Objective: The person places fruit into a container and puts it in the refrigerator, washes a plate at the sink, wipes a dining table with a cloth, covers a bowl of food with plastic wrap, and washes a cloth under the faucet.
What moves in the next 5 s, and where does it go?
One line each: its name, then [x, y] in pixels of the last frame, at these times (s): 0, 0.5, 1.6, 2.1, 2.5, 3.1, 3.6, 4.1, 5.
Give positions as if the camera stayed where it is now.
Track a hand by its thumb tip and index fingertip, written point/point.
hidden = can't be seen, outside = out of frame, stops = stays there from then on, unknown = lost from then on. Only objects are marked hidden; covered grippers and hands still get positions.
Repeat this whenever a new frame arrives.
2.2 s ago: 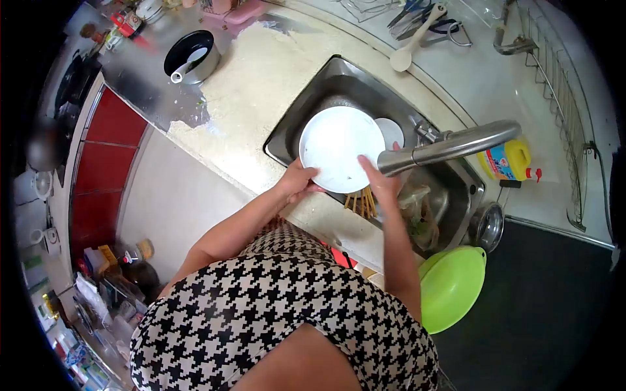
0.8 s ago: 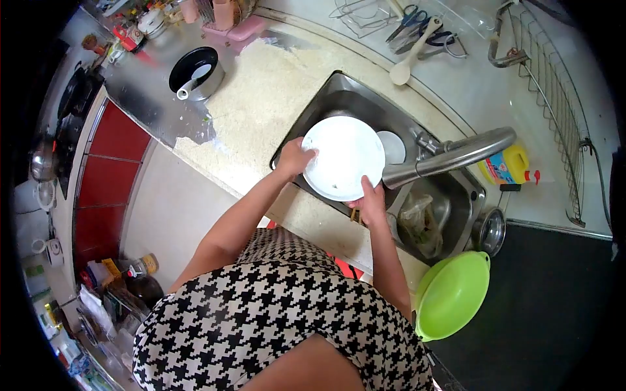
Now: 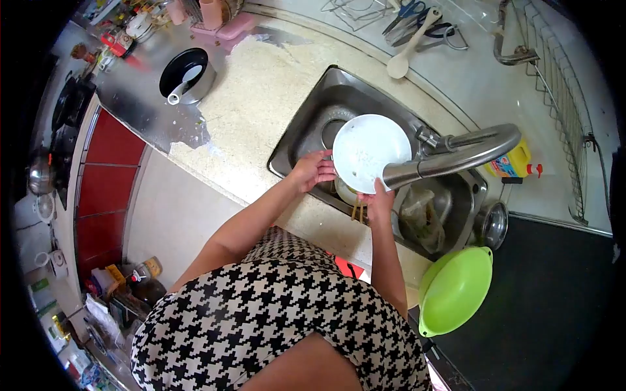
white plate: [372, 153] [375, 150] [379, 135] [372, 149] [364, 166] [372, 176] [337, 175] [317, 177] [206, 166]
left hand: [321, 151]/[332, 154] [330, 158]/[333, 153] [305, 171]/[307, 165] [334, 186]/[325, 167] [340, 151]/[328, 150] [333, 128]/[332, 119] [305, 169]/[303, 168] [289, 176]/[291, 170] [199, 176]/[202, 173]
right hand: [375, 177]/[376, 174] [379, 172]/[380, 171] [390, 156]/[399, 148] [382, 173]/[388, 168] [377, 194]/[377, 186] [383, 203]/[384, 196] [352, 190]/[360, 181] [346, 165]/[361, 159] [361, 147]/[369, 136]

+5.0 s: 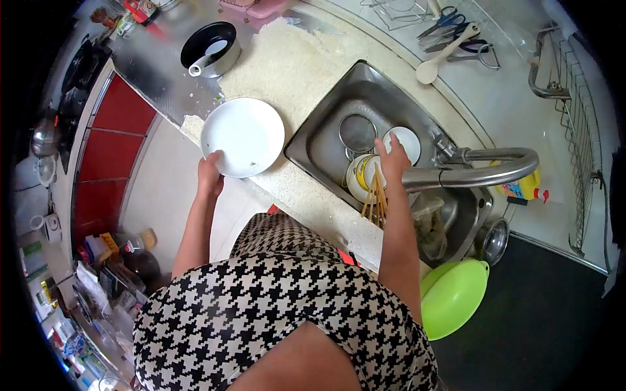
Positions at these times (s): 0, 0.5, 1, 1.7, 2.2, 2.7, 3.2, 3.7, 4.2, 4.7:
white plate: [243, 137] [249, 125] [250, 123] [263, 56] stops
curved steel faucet spout: [496, 174] [496, 174] [500, 112] [474, 41] stops
left hand: [218, 152]/[221, 149] [219, 137]/[222, 138] [221, 143]/[217, 139] [256, 129]/[254, 121] [208, 109]/[206, 103] [237, 118]/[233, 116] [359, 190]/[355, 187] [422, 186]/[425, 183] [372, 158]/[381, 144] [196, 201]/[187, 195]
right hand: [382, 147]/[390, 137] [468, 157]/[459, 149] [466, 96]/[476, 96] [388, 147]/[403, 131] [360, 185]/[362, 175] [401, 212]/[403, 206] [403, 235]/[403, 231] [389, 261]/[391, 257] [332, 256]/[332, 253] [322, 254]/[321, 247]

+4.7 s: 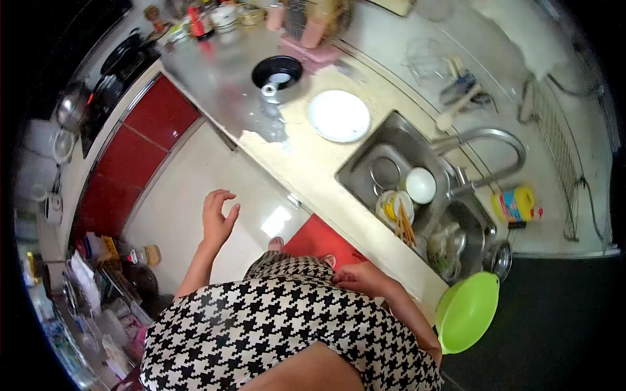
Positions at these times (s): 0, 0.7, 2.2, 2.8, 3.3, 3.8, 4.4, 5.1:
left hand: [236, 207]/[231, 198] [181, 166]/[177, 157] [162, 254]/[164, 255] [200, 259]/[202, 260] [235, 239]/[237, 240] [243, 250]/[241, 253] [217, 255]/[217, 258] [214, 278]/[216, 283]
right hand: [338, 287]/[338, 282] [312, 279]/[312, 277] [194, 100]/[196, 95] [207, 159]/[209, 157] [364, 194]/[366, 197] [455, 146]/[464, 149] [95, 136]/[109, 129] [92, 186]/[97, 189]

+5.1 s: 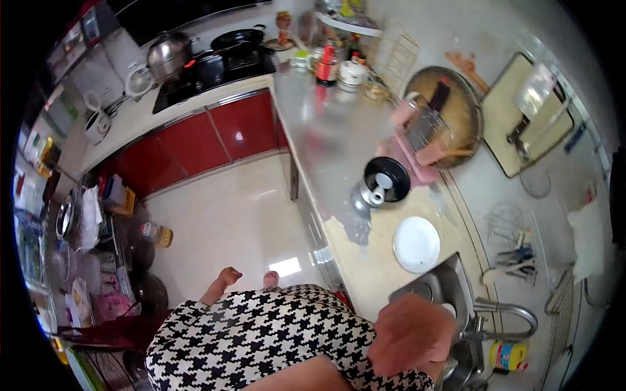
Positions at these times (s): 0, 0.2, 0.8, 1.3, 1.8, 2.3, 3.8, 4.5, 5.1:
left hand: [243, 274]/[239, 276] [240, 269]/[236, 270] [243, 274]/[243, 276] [283, 259]/[282, 260] [309, 262]/[307, 262] [374, 314]/[369, 310] [453, 388]/[446, 387] outside outside
right hand: [395, 367]/[377, 345] [363, 363]/[337, 345] [430, 377]/[411, 367] [482, 328]/[482, 325] [468, 355]/[466, 348] outside outside outside unknown

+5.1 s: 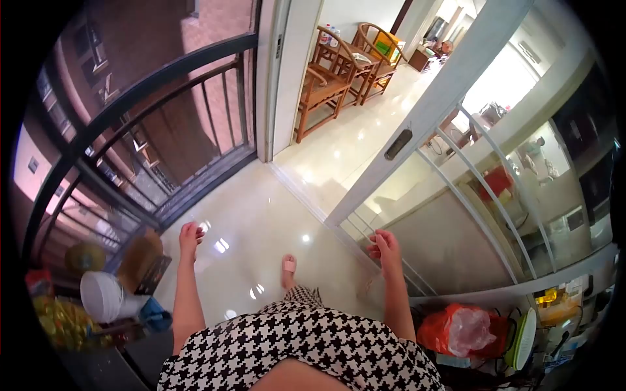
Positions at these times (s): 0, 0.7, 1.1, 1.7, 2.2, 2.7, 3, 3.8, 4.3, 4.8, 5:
white cloth: [361, 58] [361, 58] [361, 58] [361, 58] [361, 58] [343, 57] [405, 75] [494, 110] [501, 120] [494, 111] [494, 109]
clear lidded bowl of rice: hidden [493, 104] [493, 104] [493, 104] [493, 104] [493, 104] [493, 104] [493, 104] [489, 104] [485, 98] [479, 93]
left hand: [196, 227]/[198, 230] [234, 192]/[232, 195] [320, 109]/[319, 107] [349, 74]/[346, 68] [347, 54]/[344, 47] [346, 61]/[343, 62] [402, 71]/[403, 74] [476, 84]/[474, 89] [487, 96]/[484, 96] [480, 92]/[478, 92] [474, 87]/[471, 87]
right hand: [378, 235]/[376, 230] [340, 129]/[341, 129] [375, 135]/[376, 138] [408, 112]/[407, 116] [409, 112]/[408, 117] [411, 99]/[411, 104] [431, 94]/[429, 97] [497, 109]/[497, 113] [496, 118]/[500, 121] [490, 110]/[494, 110] [490, 109]/[494, 109]

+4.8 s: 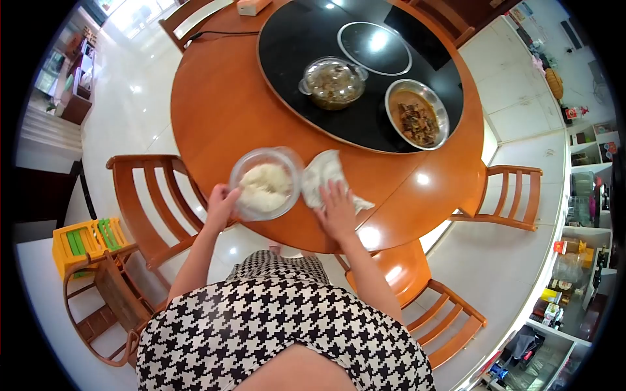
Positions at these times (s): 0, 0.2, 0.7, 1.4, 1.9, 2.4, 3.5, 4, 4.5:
white cloth: [326, 181] [321, 180] [247, 110] [302, 174] [270, 146] [287, 119] [451, 169] [398, 208] [458, 150]
clear lidded bowl of rice: [265, 184] [244, 201] [239, 204] [247, 185] [240, 121] [266, 68] [310, 53] [313, 52] [318, 54]
left hand: [237, 190]/[233, 191] [216, 209]/[214, 212] [217, 215]/[225, 206] [225, 200]/[228, 190] [207, 147]/[219, 139] [229, 85]/[243, 79] [260, 51]/[273, 55] [254, 51]/[267, 54] [367, 145]/[363, 141]
right hand: [319, 207]/[324, 185] [315, 203]/[322, 180] [238, 132]/[241, 111] [301, 174]/[299, 170] [263, 130]/[272, 116] [286, 125]/[293, 109] [436, 174]/[445, 167] [385, 233]/[392, 215] [445, 161]/[451, 149]

